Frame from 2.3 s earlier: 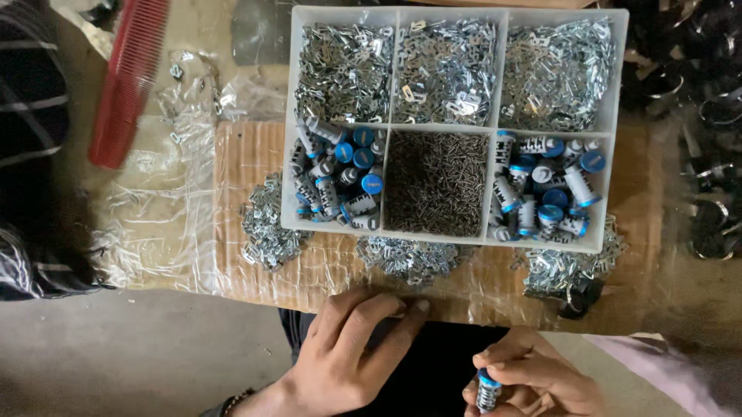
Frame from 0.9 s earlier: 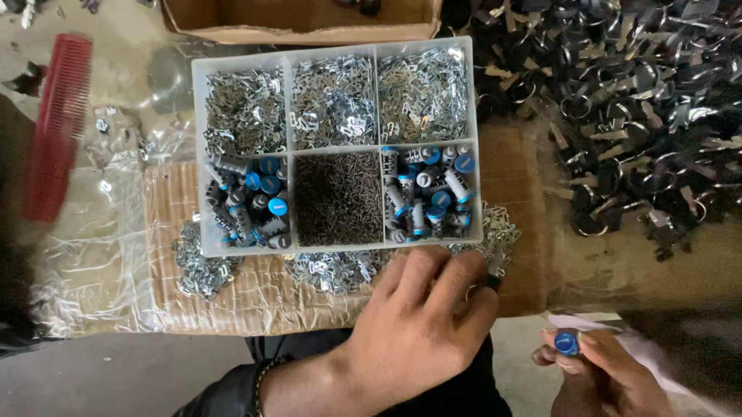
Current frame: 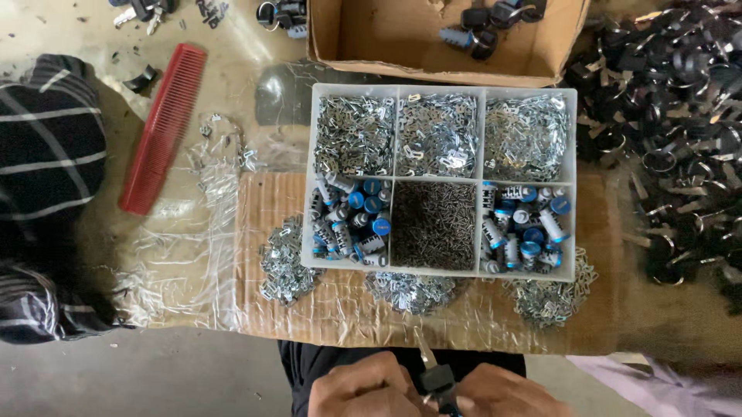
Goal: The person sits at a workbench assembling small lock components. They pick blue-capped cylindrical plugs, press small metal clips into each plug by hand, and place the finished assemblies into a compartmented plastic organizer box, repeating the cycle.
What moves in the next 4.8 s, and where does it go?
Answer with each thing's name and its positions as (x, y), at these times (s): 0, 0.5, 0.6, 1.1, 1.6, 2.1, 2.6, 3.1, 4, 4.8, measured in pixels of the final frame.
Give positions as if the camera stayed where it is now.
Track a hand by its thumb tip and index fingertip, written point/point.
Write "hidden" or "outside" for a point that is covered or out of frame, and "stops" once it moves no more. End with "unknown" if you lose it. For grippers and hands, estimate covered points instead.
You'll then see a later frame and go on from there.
blue-capped lock plug: hidden hidden hidden hidden (470, 402) (463, 387) (453, 345) (446, 331) (475, 325) (473, 325)
black-headed keys on a ring: (437, 380) (413, 382) (414, 384) (419, 397) (424, 409) (424, 396) hidden hidden (396, 359) (380, 369)
left hand: (430, 406)/outside (429, 404)/(440, 382) (420, 383)/(414, 380) (432, 389)/(416, 384) (416, 402)/(403, 389) (436, 386)/(422, 373) (423, 368)/(442, 348) (463, 364)/(458, 347) (421, 342)/(422, 322) (449, 358)/(458, 343)
right hand: (459, 382)/(453, 382) (454, 379)/(447, 370) (456, 378)/(448, 369) (464, 378)/(455, 361) (466, 404)/(470, 378) (453, 383)/(453, 355) (471, 351)/(470, 336) (483, 342)/(467, 315) (465, 339)/(484, 309) (469, 347)/(486, 336)

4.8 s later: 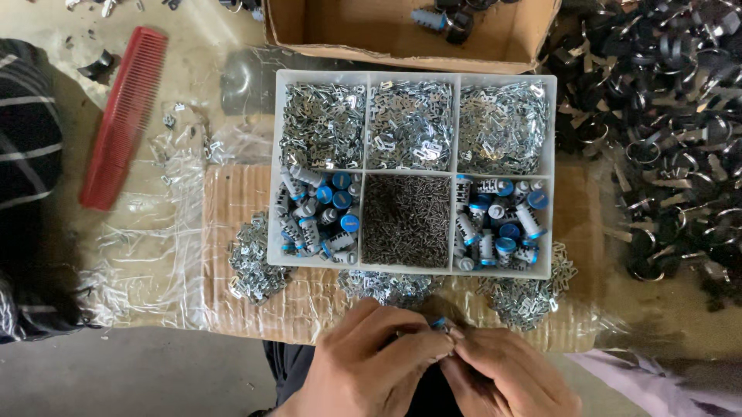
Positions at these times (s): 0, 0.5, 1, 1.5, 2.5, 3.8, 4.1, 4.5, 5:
blue-capped lock plug: (441, 327) (435, 367) (418, 372) (426, 245) outside stops
black-headed keys on a ring: (350, 368) (339, 375) hidden hidden outside stops
blue-capped lock plug: hidden hidden hidden hidden hidden (461, 237) (458, 240) (451, 236) (464, 222)
left hand: (427, 355)/(434, 340) (396, 368)/(385, 346) (412, 365)/(403, 356) (430, 364)/(403, 353) (389, 222)/(387, 215) (437, 243)/(424, 230) (432, 245)/(415, 235) (438, 239)/(434, 227) (430, 215)/(418, 195)
right hand: (449, 342)/(465, 332) (447, 360)/(449, 341) (438, 371)/(444, 354) (433, 376)/(434, 372) (542, 233)/(547, 214) (465, 255)/(473, 215) (462, 256)/(471, 220) (451, 248)/(463, 221) (464, 239)/(478, 196)

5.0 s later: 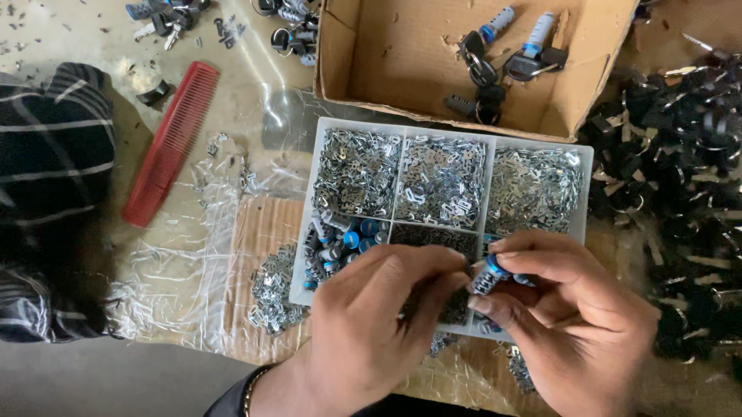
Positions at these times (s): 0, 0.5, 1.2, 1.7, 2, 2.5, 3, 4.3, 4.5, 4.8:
blue-capped lock plug: (488, 276) (491, 278) (487, 273) (484, 289) (484, 290) (484, 289) (488, 287) (487, 282) (480, 282) (486, 265)
left hand: (455, 271)/(446, 253) (457, 289)/(445, 273) (449, 287)/(453, 270) (461, 292)/(441, 276) (466, 300)/(450, 287) (459, 307)/(449, 300) (447, 301)/(447, 292) (461, 295)/(442, 286) (467, 291)/(444, 282) (440, 275)/(452, 249)
right hand: (487, 293)/(505, 252) (487, 297)/(506, 260) (484, 288)/(505, 249) (477, 311)/(496, 275) (475, 312)/(495, 274) (473, 306)/(497, 278) (482, 302)/(503, 276) (488, 298)/(501, 270) (478, 296)/(492, 266) (481, 287)/(503, 248)

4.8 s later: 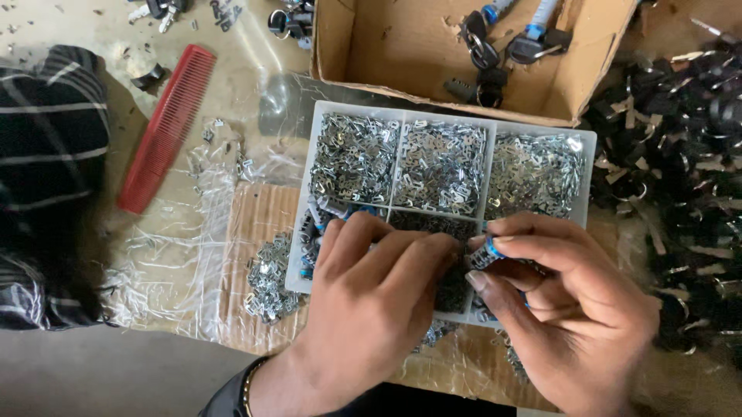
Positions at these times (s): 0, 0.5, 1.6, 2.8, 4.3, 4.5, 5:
blue-capped lock plug: (485, 254) (487, 259) (479, 289) outside outside outside outside
black-headed keys on a ring: hidden hidden hidden (621, 387) (578, 386) stops
left hand: (438, 263)/(450, 236) (449, 277)/(436, 259) (348, 280)/(347, 269) (553, 406)/(568, 395) (332, 358)/(315, 318) (336, 378)/(327, 334) (363, 407)/(351, 397)
right hand: (479, 276)/(503, 236) (485, 282)/(505, 238) (476, 322)/(511, 268) outside (464, 401)/(445, 390) (461, 414)/(445, 407) outside/(451, 396)

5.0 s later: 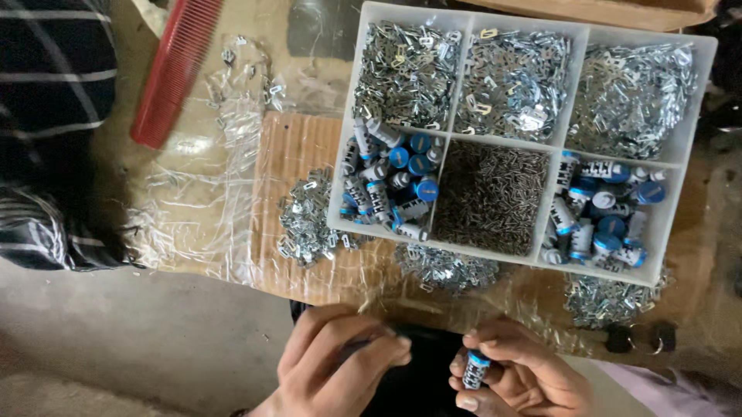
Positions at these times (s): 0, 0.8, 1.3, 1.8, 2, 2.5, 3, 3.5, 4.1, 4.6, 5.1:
blue-capped lock plug: (475, 370) (467, 368) (468, 392) (471, 387) (457, 393) (426, 407) (494, 391) (477, 380) (476, 367) (454, 361) (472, 373)
left hand: (402, 354)/(393, 343) (443, 400)/(457, 382) outside/(449, 395) (460, 414)/(462, 393) outside/(449, 393) (446, 402)/(435, 381) (419, 350)/(448, 311) (397, 344)/(412, 327) (470, 377)/(471, 369) (385, 304)/(373, 243) (358, 332)/(359, 280)
right hand: (476, 395)/(488, 346) (474, 405)/(483, 362) (480, 416)/(484, 378) (482, 404)/(479, 368) (471, 403)/(466, 369) (442, 394)/(439, 373) (485, 407)/(503, 364) (475, 408)/(491, 360) (480, 400)/(487, 358) (467, 362)/(461, 333) (488, 353)/(476, 343)

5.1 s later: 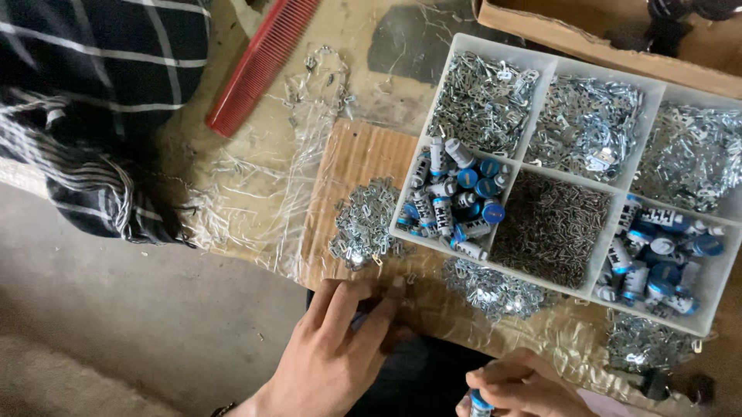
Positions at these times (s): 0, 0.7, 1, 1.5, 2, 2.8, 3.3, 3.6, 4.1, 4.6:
blue-capped lock plug: (480, 404) (481, 377) (460, 377) (431, 391) (442, 399) (497, 410) (506, 401) outside outside (492, 405)
left hand: (384, 343)/(394, 292) (476, 379)/(473, 370) (450, 400)/(455, 388) (407, 398)/(403, 384) (397, 397)/(411, 394) (440, 367)/(434, 366) outside (544, 387)/(556, 353) (459, 359)/(457, 355) outside/(435, 403)
right hand: (499, 386)/(487, 374) (483, 403)/(484, 358) (472, 387)/(469, 352) (460, 401)/(451, 373) (468, 401)/(457, 383) outside/(510, 388) outside/(515, 392) outside/(541, 416) outside/(516, 401) (453, 410)/(453, 390)

